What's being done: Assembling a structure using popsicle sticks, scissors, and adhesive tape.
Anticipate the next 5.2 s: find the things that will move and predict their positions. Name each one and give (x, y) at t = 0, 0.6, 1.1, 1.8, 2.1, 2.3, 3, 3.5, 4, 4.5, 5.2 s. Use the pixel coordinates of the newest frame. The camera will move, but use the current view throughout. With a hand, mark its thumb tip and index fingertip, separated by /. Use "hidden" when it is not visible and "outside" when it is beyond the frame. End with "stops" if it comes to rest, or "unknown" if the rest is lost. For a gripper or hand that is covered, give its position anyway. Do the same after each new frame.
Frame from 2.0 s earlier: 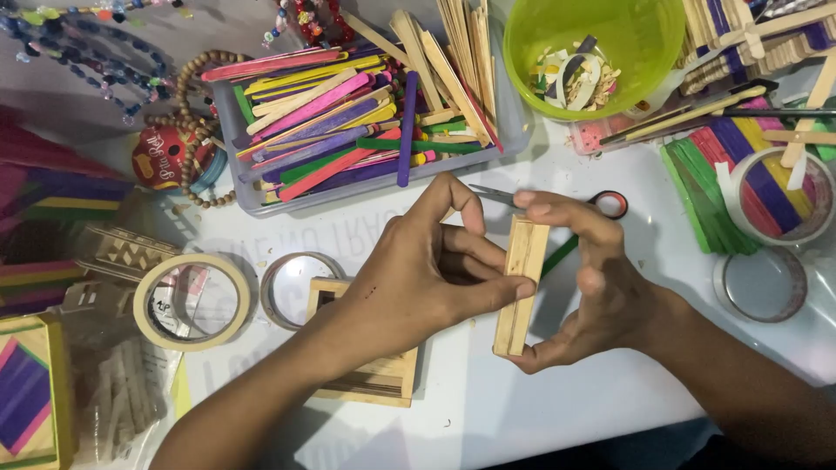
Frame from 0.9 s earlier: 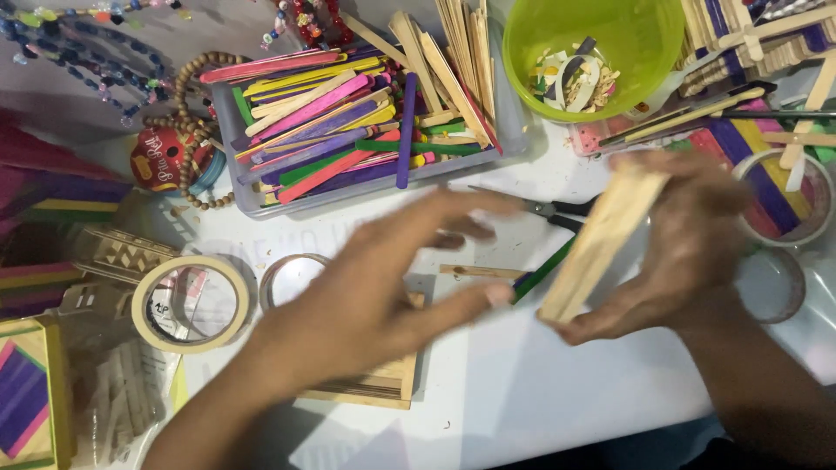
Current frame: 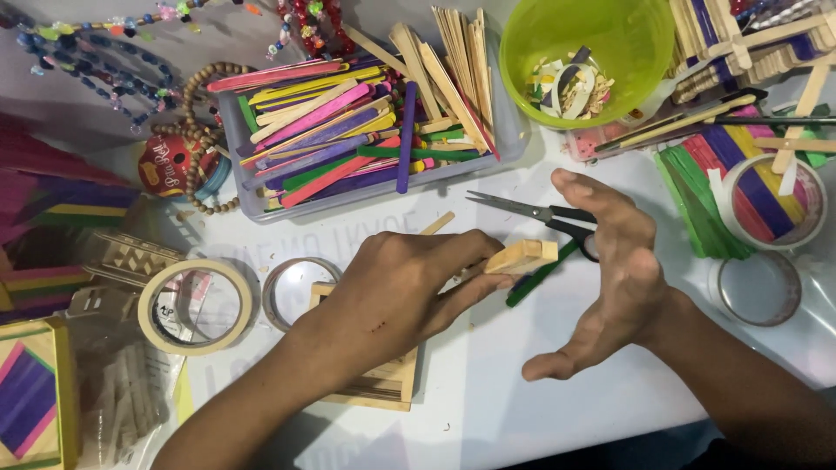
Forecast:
thick stack of plain popsicle sticks: (515, 257) (503, 254) (525, 306) (477, 272) (479, 274) (393, 262) (351, 226) stops
thick stack of plain popsicle sticks: (539, 255) (506, 249) (550, 307) (517, 245) (501, 229) (409, 210) (372, 210) stops
trimmed plain stick with brown spot: (476, 269) (476, 269) (476, 269) (476, 269) (476, 269) (476, 269) (475, 277) (537, 224) (524, 254) (504, 279) (483, 307)
left hand: (504, 284)/(494, 263) (490, 275)/(480, 237) (526, 311)/(530, 283) (495, 282)/(464, 243) (482, 283)/(460, 251) (400, 276)/(382, 245) (333, 267)/(340, 263) (349, 243)/(345, 234) (471, 264)/(476, 249) (413, 240)/(426, 222) (453, 277)/(498, 271)
right hand: (529, 375)/(644, 257) (535, 260)/(544, 233) (517, 283)/(507, 258) (505, 252)/(529, 234) (508, 261)/(534, 206) (563, 202)/(571, 197) (493, 285)/(488, 266) (541, 237)/(544, 235) (520, 269)/(515, 234) (536, 209)/(539, 177) (396, 67)/(412, 54)

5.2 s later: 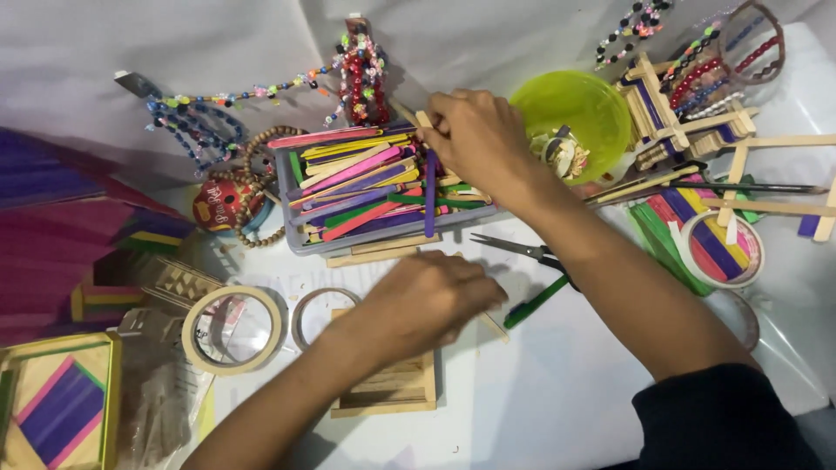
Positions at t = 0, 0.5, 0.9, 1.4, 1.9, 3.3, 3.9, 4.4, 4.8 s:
green popsicle stick with purple piece: (536, 302) (536, 302) (536, 302) (536, 302) (536, 302) (536, 302) (536, 302) (546, 298) (575, 230)
plain wooden popsicle stick: (426, 121) (497, 145) (524, 175) (572, 256) (611, 272) (604, 262) (571, 281) (534, 270) (505, 262)
left hand: (469, 299)/(507, 294) (475, 175)/(477, 148) (491, 220)/(475, 213) (419, 148)/(451, 119) (446, 151)/(465, 146) (487, 272)/(489, 263) (502, 256)/(511, 238) (495, 261)/(504, 260) (486, 238)/(478, 254)
right hand: (421, 133)/(433, 124) (491, 136)/(492, 138) (516, 199)/(513, 179) (543, 272)/(547, 267) (577, 284)/(586, 272) (592, 251)/(597, 227) (577, 260)/(574, 243) (555, 301)/(547, 272) (594, 292)/(586, 277)

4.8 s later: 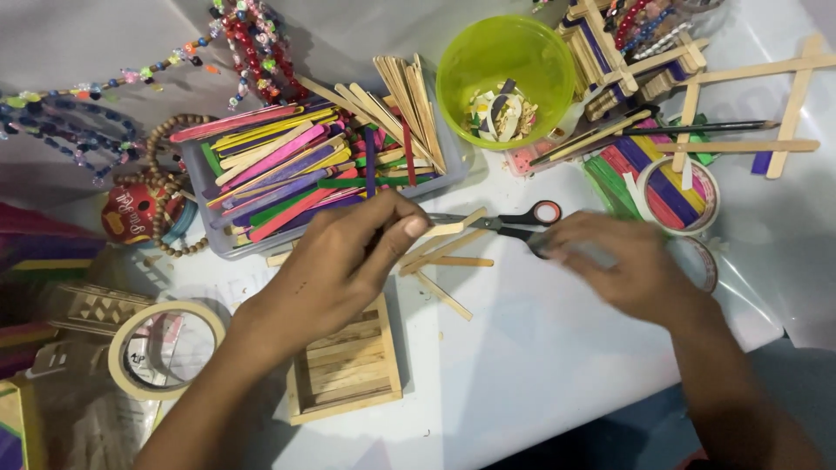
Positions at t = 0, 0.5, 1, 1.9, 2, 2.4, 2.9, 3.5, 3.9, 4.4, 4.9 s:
black and red scissors: (495, 223) (495, 223) (495, 223) (517, 226) (535, 230) (607, 254) (475, 251) (465, 249) (462, 250) (452, 256) (514, 154)
green popsicle stick with purple piece: (514, 204) (548, 71) (592, 85) hidden hidden hidden hidden hidden hidden hidden hidden
plain wooden popsicle stick: (441, 230) (403, 244) (305, 205) (389, 214) (399, 216) (430, 238) (437, 235) (443, 234) (440, 234) (445, 241) (445, 228)
left hand: (417, 225)/(415, 241) (373, 237)/(371, 253) (259, 215)/(277, 224) (379, 233)/(388, 225) (387, 235)/(402, 217) (406, 253)/(442, 231) (420, 247)/(451, 235) (425, 250)/(458, 218) (422, 249)/(452, 220) (427, 258)/(458, 226) (431, 244)/(463, 200)
right hand: (549, 262)/(541, 247) (586, 108)/(598, 88) (663, 145)/(656, 94) (559, 252)/(533, 220) (575, 261)/(551, 227) (616, 321)/(601, 233) (495, 337)/(475, 209) (499, 334)/(477, 218) (485, 334)/(476, 218) (491, 341)/(483, 230) (514, 209)/(542, 104)

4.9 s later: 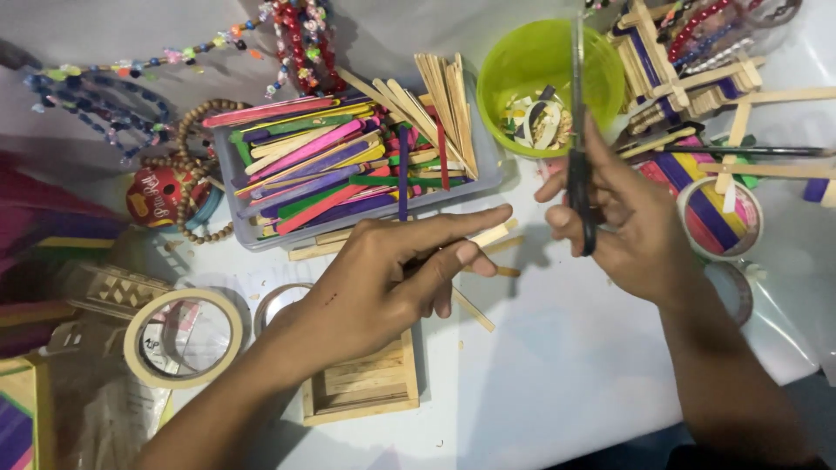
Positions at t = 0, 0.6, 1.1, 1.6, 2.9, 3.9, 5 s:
black and red scissors: (577, 163) (588, 233) (567, 233) stops
trimmed plain stick with brown spot: (473, 309) (473, 309) (471, 302) (470, 296) (500, 255) (492, 253) (571, 282)
plain wooden popsicle stick: (487, 236) (440, 250) (448, 255) (456, 255) (491, 243) (484, 242) (570, 272)
left hand: (472, 252)/(508, 207) (448, 232)/(465, 190) (457, 244)/(477, 181) (463, 249)/(477, 212) (486, 249)/(490, 223) (490, 252)/(469, 196) (499, 281)/(485, 292)
right hand: (550, 220)/(590, 113) (617, 276)/(609, 253) (476, 306)/(482, 283) (510, 304)/(506, 300) (498, 293)/(510, 265) (497, 298)/(506, 266) (570, 271)/(562, 264)

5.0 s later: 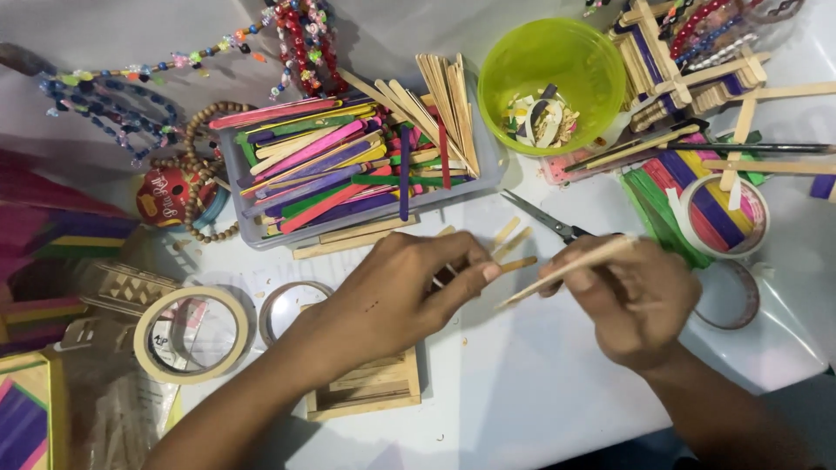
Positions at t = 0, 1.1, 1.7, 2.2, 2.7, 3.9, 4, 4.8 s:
black and red scissors: (564, 231) (564, 231) (564, 231) (564, 231) (564, 231) (564, 231) (564, 231) (594, 290)
trimmed plain stick with brown spot: (559, 277) (550, 240) (550, 240) (541, 251) (520, 268) (516, 244) (511, 237) (510, 251)
plain wooden popsicle stick: (568, 270) (557, 233) (555, 233) (547, 246) (525, 261) (523, 239) (518, 231) (515, 247)
left hand: (496, 278)/(483, 290) (502, 287)/(512, 258) (502, 295)/(518, 269) (488, 295)/(497, 267) (503, 287)/(501, 288) (496, 272)/(505, 277) (491, 264)/(496, 272) (479, 281)/(514, 248)
right hand: (568, 269)/(561, 262) (579, 225)/(567, 225) (572, 223)/(567, 228) (550, 249)/(558, 250) (551, 240)/(534, 232) (574, 257)/(565, 208) (602, 247)/(584, 215) (617, 336)/(598, 274)

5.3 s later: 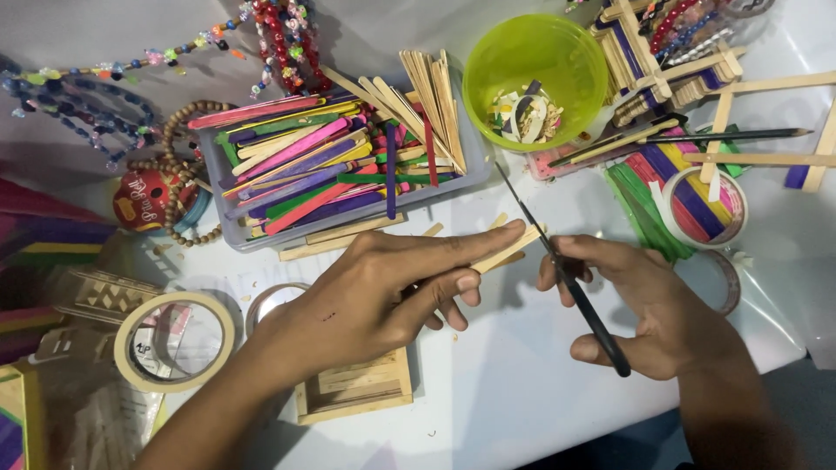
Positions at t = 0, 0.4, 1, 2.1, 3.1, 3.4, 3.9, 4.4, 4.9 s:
black and red scissors: (564, 270) (553, 265) (548, 265) (552, 260) (573, 252) (545, 228) stops
trimmed plain stick with brown spot: (503, 252) (502, 255) (512, 248) (501, 256) (448, 230) (443, 248) (429, 249) (433, 248) (481, 238)
plain wooden popsicle stick: (508, 248) (507, 252) (516, 245) (505, 253) (450, 227) (446, 245) (431, 246) (435, 246) (484, 236)
plain wooden popsicle stick: (504, 236) (504, 236) (504, 236) (504, 236) (504, 236) (504, 236) (473, 251) (523, 284) (503, 295)
plain wooden popsicle stick: (499, 222) (499, 222) (499, 222) (499, 222) (499, 222) (499, 222) (476, 226) (458, 229) hidden
left hand: (465, 279)/(514, 232) (454, 281)/(513, 237) (437, 291)/(509, 237) (453, 285)/(506, 236) (434, 258)/(427, 251) (444, 280)/(431, 262) (443, 276)/(423, 261) (441, 265)/(412, 254) (454, 240)/(464, 255)
right hand: (571, 347)/(559, 244) (585, 351)/(553, 240) (575, 345)/(551, 230) (552, 320)/(551, 223) (610, 297)/(587, 279) (535, 256)/(517, 237) (492, 259)/(480, 257) (531, 290)/(526, 285) (502, 305)/(506, 290)

